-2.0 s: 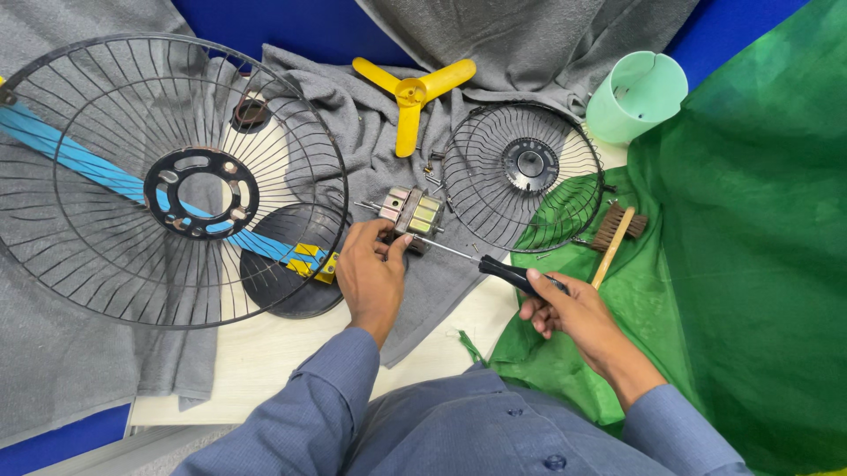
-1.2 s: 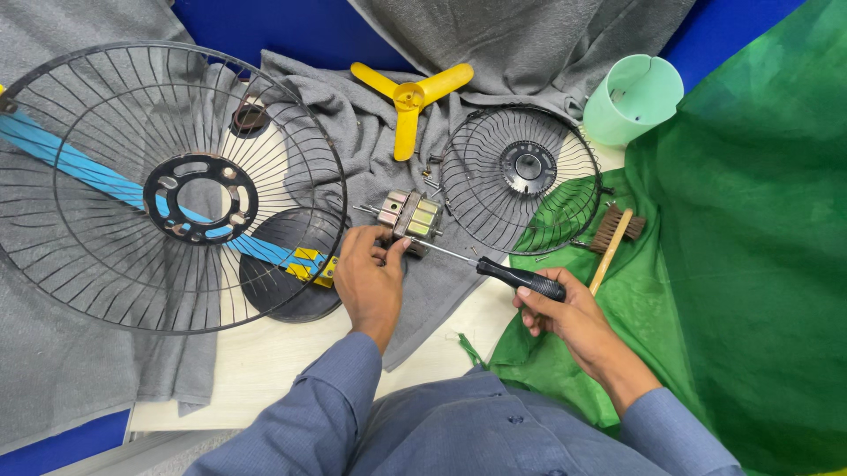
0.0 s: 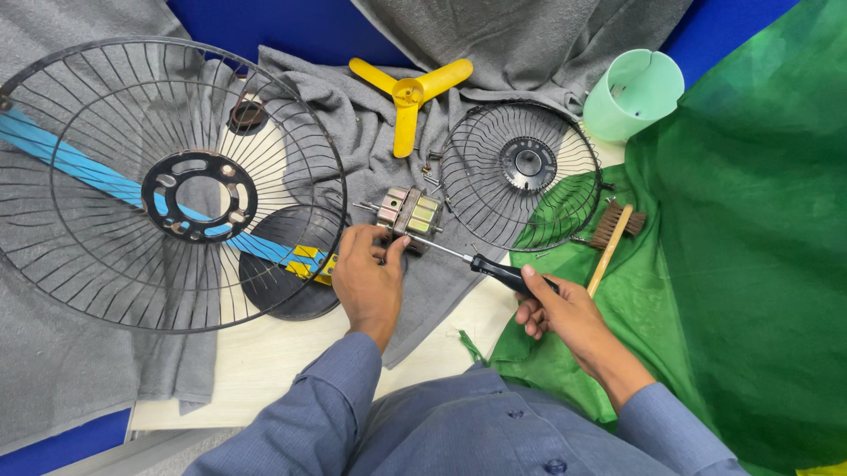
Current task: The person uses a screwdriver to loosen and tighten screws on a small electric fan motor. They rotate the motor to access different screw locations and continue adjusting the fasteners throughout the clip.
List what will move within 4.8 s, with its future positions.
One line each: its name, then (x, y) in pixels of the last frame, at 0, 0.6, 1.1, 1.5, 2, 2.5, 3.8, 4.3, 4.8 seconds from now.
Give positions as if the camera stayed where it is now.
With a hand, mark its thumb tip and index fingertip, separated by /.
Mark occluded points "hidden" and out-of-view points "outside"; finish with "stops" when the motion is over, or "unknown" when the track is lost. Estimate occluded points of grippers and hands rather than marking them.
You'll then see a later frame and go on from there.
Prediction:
right hand: (530, 270)/(518, 302) (514, 297)/(515, 285) (511, 296)/(519, 282) (527, 273)/(511, 293) (520, 276)/(514, 299) (518, 296)/(523, 273) (530, 277)/(522, 280) (529, 276)/(518, 289) (522, 279)/(510, 302)

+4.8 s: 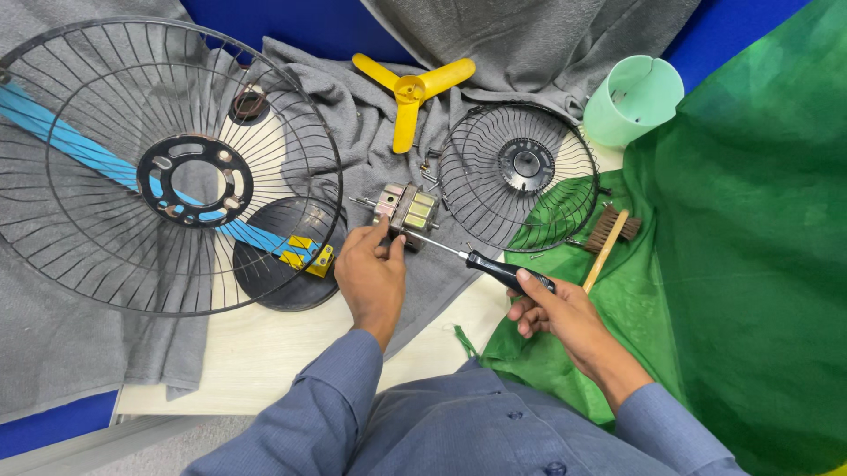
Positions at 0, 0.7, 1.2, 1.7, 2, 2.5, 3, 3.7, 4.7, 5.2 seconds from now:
left hand: (403, 240)/(387, 218) (402, 245)/(383, 216) (403, 242)/(388, 223) (404, 243)/(390, 225) (406, 244)/(393, 226) (408, 241)/(394, 222) (410, 246)/(393, 234) (407, 245)/(393, 235) (407, 248)/(395, 233) (394, 222)/(396, 232)
right hand: (525, 274)/(512, 297) (531, 269)/(514, 300) (528, 273)/(513, 293) (535, 266)/(516, 296) (521, 288)/(526, 275) (529, 267)/(517, 290) (519, 297)/(526, 279) (524, 279)/(521, 285) (531, 270)/(518, 292) (531, 272)/(522, 294)

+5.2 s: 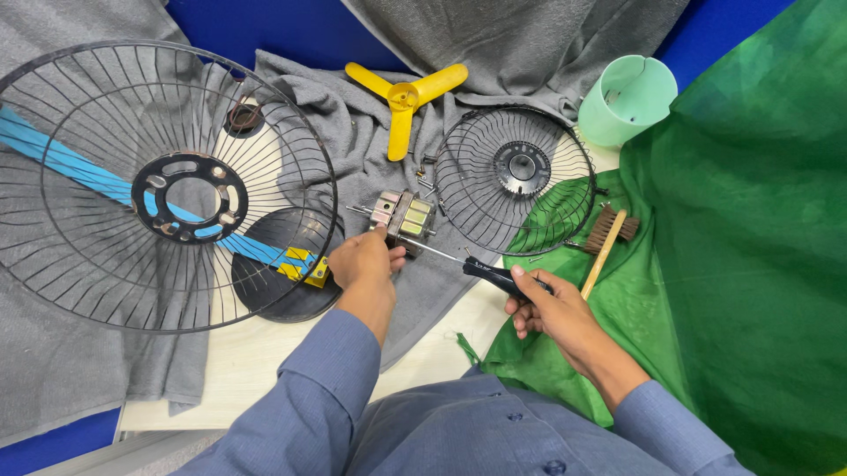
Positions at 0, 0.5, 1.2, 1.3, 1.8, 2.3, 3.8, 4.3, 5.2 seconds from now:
black-handled screwdriver: (476, 268) (475, 272) (477, 268) (477, 267) (478, 264) (483, 253) (483, 242) stops
left hand: (381, 226)/(383, 235) (380, 225)/(382, 241) (382, 229)/(382, 239) (380, 229)/(380, 239) (383, 228)/(384, 235) (384, 223)/(385, 239) (384, 226)/(385, 243) (383, 236)/(384, 242) (409, 245)/(382, 246)
right hand: (519, 270)/(511, 293) (517, 290)/(516, 300) (523, 264)/(512, 301) (528, 268)/(518, 290) (518, 275)/(514, 291) (516, 274)/(523, 258) (521, 260)/(534, 231) (523, 247)/(516, 237) (511, 265)/(512, 242)

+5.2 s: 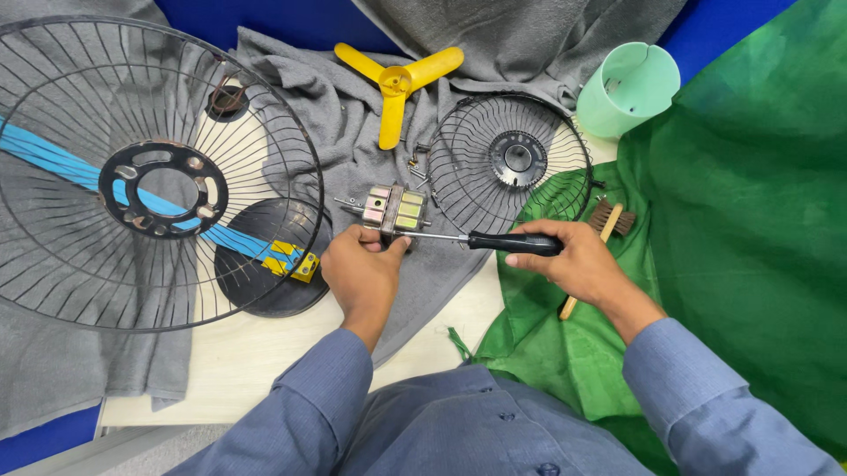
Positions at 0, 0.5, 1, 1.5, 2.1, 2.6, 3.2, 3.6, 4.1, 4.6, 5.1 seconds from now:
black-handled screwdriver: (480, 241) (478, 249) (478, 242) (475, 243) (491, 257) (520, 230) (542, 245) (545, 258) (504, 247) (435, 179) (411, 178)
small metal fan motor: (393, 213) (395, 210) (394, 209) (391, 207) (392, 214) (397, 211) (410, 244) (403, 240) (383, 243) (380, 238) (381, 235)
left hand: (407, 242)/(379, 242) (399, 237)/(382, 237) (395, 235)/(379, 222) (390, 236)/(376, 224) (424, 243)/(356, 212) (421, 238)/(369, 207) (411, 255)/(410, 212) (410, 277)/(392, 203) (393, 277)/(374, 209) (397, 275)/(370, 204) (399, 272)/(369, 201)
right hand: (512, 265)/(513, 241) (509, 259)/(509, 274) (511, 267)/(511, 236) (504, 263)/(498, 245) (520, 264)/(522, 283) (546, 245)/(521, 261) (534, 278)/(538, 270) (511, 280)/(524, 282) (478, 269)/(478, 266) (426, 202)/(426, 189) (421, 196)/(420, 180)

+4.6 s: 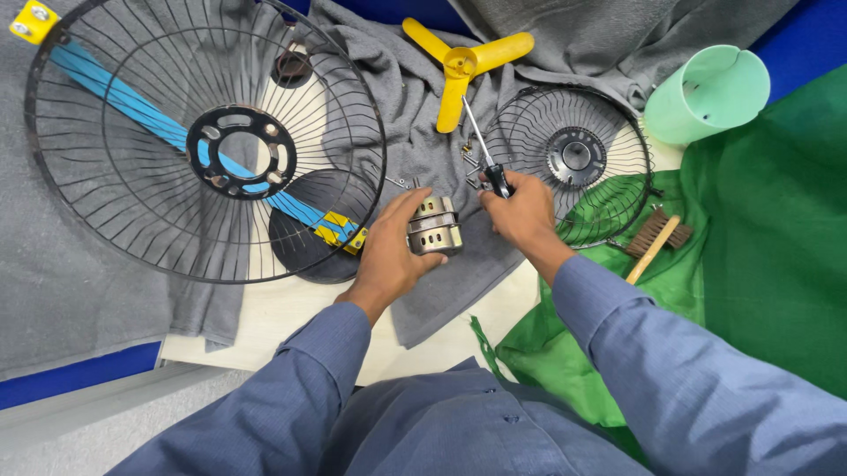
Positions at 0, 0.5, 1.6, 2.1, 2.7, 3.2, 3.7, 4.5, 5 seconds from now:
black-handled screwdriver: (494, 172) (468, 167) (465, 166) (483, 168) (542, 230) (565, 220) (569, 227) (517, 224) (507, 230)
small metal fan motor: (431, 225) (433, 222) (430, 234) (438, 235) (459, 239) (471, 230) (475, 238) (482, 236) (493, 229)
thin silver screw: hidden hidden hidden hidden (509, 237) (524, 221) (524, 236) hidden hidden
left hand: (443, 264)/(427, 189) (446, 261)/(426, 186) (440, 264)/(422, 195) (435, 272)/(418, 203) (472, 264)/(466, 217) (456, 249)/(441, 205) (462, 268)/(457, 221) (495, 259)/(488, 220) (506, 250)/(497, 212)
right hand: (481, 194)/(482, 180) (475, 186)/(477, 170) (469, 184)/(475, 169) (475, 182)/(482, 173) (513, 246)/(515, 243) (530, 232)/(528, 224) (533, 246)/(533, 236) (504, 245)/(512, 235) (506, 243)/(512, 232)

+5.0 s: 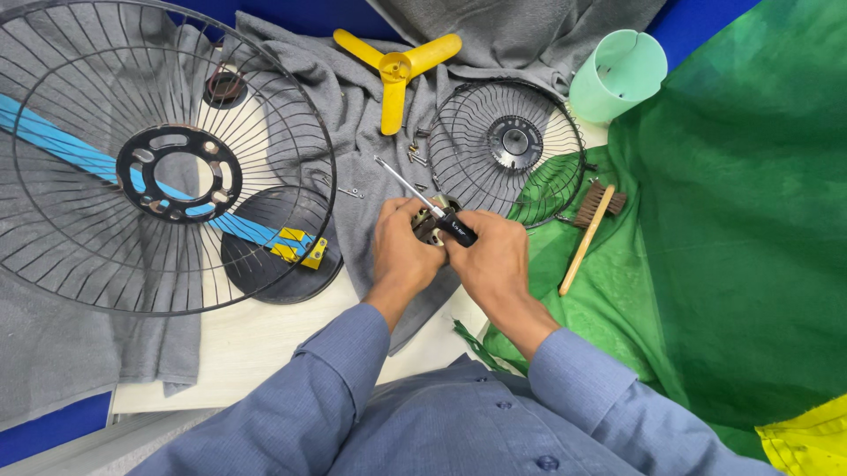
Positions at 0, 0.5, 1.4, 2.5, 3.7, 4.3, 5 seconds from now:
black-handled screwdriver: (445, 219) (452, 219) (451, 212) (447, 223) (469, 242) stops
small metal fan motor: (431, 222) (434, 232) (427, 234) (421, 245) (444, 238) stops
left hand: (449, 240)/(433, 206) (448, 255)/(433, 214) (360, 204)/(356, 193) (414, 201)/(416, 190) (455, 185)/(452, 188) (463, 181)/(457, 186) (455, 186)/(453, 187)
right hand: (446, 232)/(450, 221) (448, 242)/(453, 225) (445, 241)/(452, 225) (436, 249)/(443, 233) (458, 256)/(468, 241) stops

